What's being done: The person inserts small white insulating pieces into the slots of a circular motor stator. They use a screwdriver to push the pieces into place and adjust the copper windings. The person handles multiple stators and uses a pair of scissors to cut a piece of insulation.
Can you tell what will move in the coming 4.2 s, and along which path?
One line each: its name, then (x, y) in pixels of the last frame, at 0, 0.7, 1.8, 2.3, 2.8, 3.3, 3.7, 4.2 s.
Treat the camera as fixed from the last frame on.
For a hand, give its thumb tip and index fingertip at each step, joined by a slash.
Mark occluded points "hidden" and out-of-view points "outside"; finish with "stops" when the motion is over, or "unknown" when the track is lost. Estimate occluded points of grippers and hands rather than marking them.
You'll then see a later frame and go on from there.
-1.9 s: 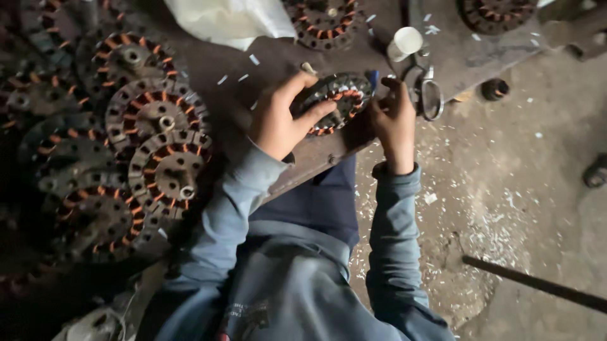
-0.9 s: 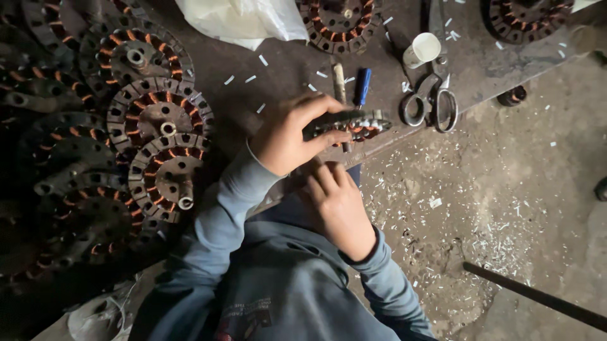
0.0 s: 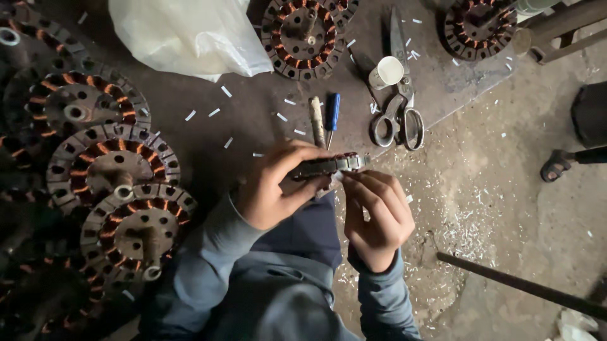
copper-wound motor stator with shaft: (327, 167) (334, 169) (332, 173) (334, 185) (330, 203) (325, 198) stops
blue-handled screwdriver: (331, 125) (331, 125) (331, 125) (331, 125) (331, 125) (331, 125) (334, 115) (437, 235)
left hand: (322, 180)/(330, 154) (327, 190)/(334, 158) (324, 207)/(332, 162) (343, 218)/(337, 179) (336, 235)/(337, 198) (322, 220)/(327, 194) (321, 206)/(319, 184) (318, 216)/(325, 193)
right hand: (350, 183)/(351, 176) (352, 191)/(346, 187) (336, 206)/(341, 192) (351, 229)/(390, 190) (335, 250)/(362, 214) (328, 236)/(344, 188) (328, 122)/(342, 120) (404, 223)/(425, 207)

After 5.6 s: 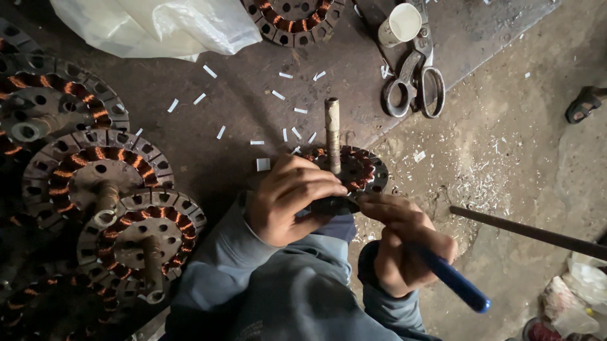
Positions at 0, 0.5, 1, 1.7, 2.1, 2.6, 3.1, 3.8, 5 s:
copper-wound motor stator with shaft: (339, 181) (340, 182) (339, 180) (336, 170) (337, 171) (335, 170) (322, 151) (341, 161) (332, 152)
blue-handled screwdriver: (422, 253) (414, 257) (421, 249) (433, 257) (411, 249) (395, 263) (430, 252) (451, 227) (455, 224)
left hand: (333, 213)/(338, 187) (335, 215)/(340, 187) (333, 206)/(337, 183) (336, 191)/(332, 165) (330, 190)/(334, 166) (328, 188)/(335, 166) (329, 163)/(316, 135) (352, 169)/(354, 146) (350, 165)/(336, 139)
right hand: (394, 235)/(408, 226) (383, 233)/(396, 227) (387, 213)/(404, 209) (399, 221)/(423, 230) (375, 208)/(407, 216) (366, 215)/(393, 218) (409, 216)/(406, 214) (421, 190)/(456, 178) (435, 198)/(465, 191)

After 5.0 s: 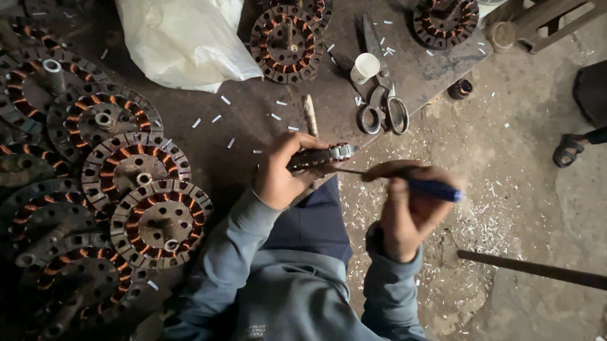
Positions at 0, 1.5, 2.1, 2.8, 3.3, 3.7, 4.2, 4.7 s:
copper-wound motor stator with shaft: (318, 158) (306, 137) (319, 150) stops
blue-handled screwdriver: (403, 183) (330, 118) stops
small white insulation piece: hidden hidden hidden (334, 167) (336, 154) (330, 153) (327, 155) hidden
left hand: (333, 169)/(320, 147) (309, 142)/(295, 121) (325, 159)/(320, 132) (324, 159)/(318, 135) (322, 161)/(316, 134) (322, 162)/(316, 135) (324, 162)/(317, 136) (323, 165)/(324, 137)
right hand: (397, 182)/(419, 173) (355, 151)/(353, 146) (292, 230)/(277, 208) (340, 187)/(337, 177) (340, 164)/(345, 156) (343, 158)/(345, 151) (344, 160)/(337, 156) (345, 180)/(333, 158)

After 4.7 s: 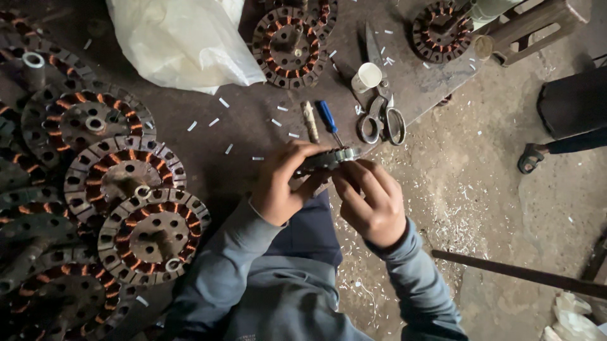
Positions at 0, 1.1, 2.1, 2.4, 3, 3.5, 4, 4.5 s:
copper-wound motor stator with shaft: (321, 161) (322, 176) (316, 191) (315, 187) (315, 169) (311, 166) (304, 145) (313, 139)
left hand: (324, 176)/(328, 149) (326, 196)/(323, 167) (325, 210)/(322, 184) (321, 203)/(324, 179) (308, 178)/(311, 157) (309, 178)/(315, 151) (236, 65)/(215, 22) outside
right hand: (347, 192)/(338, 170) (325, 199)/(347, 158) (310, 211)/(332, 175) (308, 204)/(331, 168) (326, 178)/(331, 151) (322, 171)/(330, 152) (314, 142)/(327, 120) (321, 126)/(328, 91)

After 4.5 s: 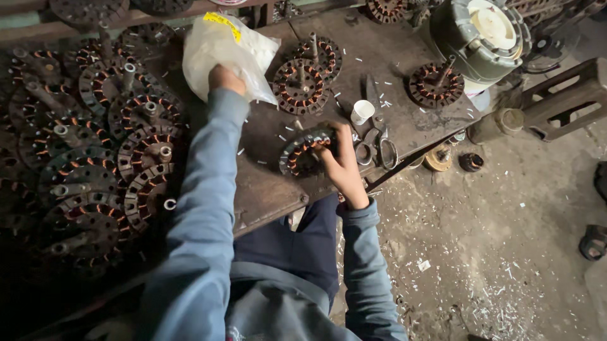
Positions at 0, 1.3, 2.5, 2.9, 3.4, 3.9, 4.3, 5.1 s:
copper-wound motor stator with shaft: (309, 153) (306, 165) (312, 163) (310, 147) (298, 139) stops
large metal scissors: (378, 123) (378, 123) (378, 123) (378, 123) (379, 126) (389, 180) (320, 219) (330, 240)
small white insulation piece: hidden hidden hidden hidden (259, 164) (269, 159) (290, 167) (292, 164)
left hand: (243, 51)/(241, 37) (263, 137)/(262, 136) (217, 55)/(218, 52) (245, 134)/(245, 131) (260, 163)/(256, 161) (265, 158)/(266, 152) (283, 172)/(285, 159) (284, 165)/(286, 158)
right hand: (317, 144)/(323, 116) (318, 169)/(329, 145) (315, 173)/(325, 149) (322, 141)/(329, 119) (374, 154)/(387, 141) (379, 211)/(374, 217) (304, 259)/(326, 249) (330, 223)/(343, 237)

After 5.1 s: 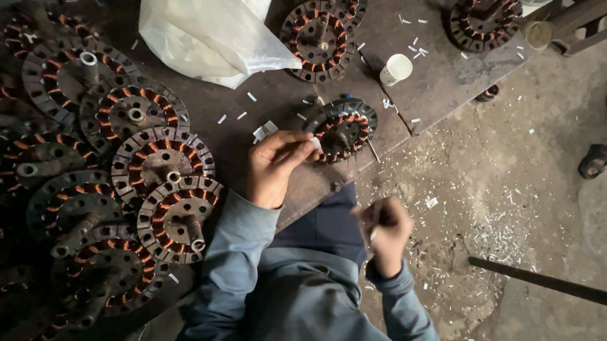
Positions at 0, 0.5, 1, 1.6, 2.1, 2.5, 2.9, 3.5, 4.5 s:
copper-wound motor stator with shaft: (341, 130) (341, 130) (341, 130) (339, 146) (346, 154) (346, 155) (352, 156) (352, 157) (351, 184)
large metal scissors: (368, 227) (419, 91) stops
small white insulation piece: (316, 144) (320, 145) (324, 149) (340, 157) (356, 164) (358, 163) hidden hidden hidden
left hand: (307, 146)/(308, 138) (312, 148)/(314, 139) (318, 150)/(316, 143) (336, 156)/(328, 133) (343, 168)/(344, 141) (345, 174)/(350, 143) (350, 175)/(354, 146) (350, 177)/(351, 144) (356, 222)/(349, 194)
right hand: (363, 204)/(377, 215) (418, 121)/(432, 115) (330, 153)/(334, 146) (370, 151)/(373, 142) (365, 167)/(369, 165) (365, 172)/(363, 171) (378, 186)/(369, 171) (376, 177)/(376, 168) (350, 214)/(366, 190)

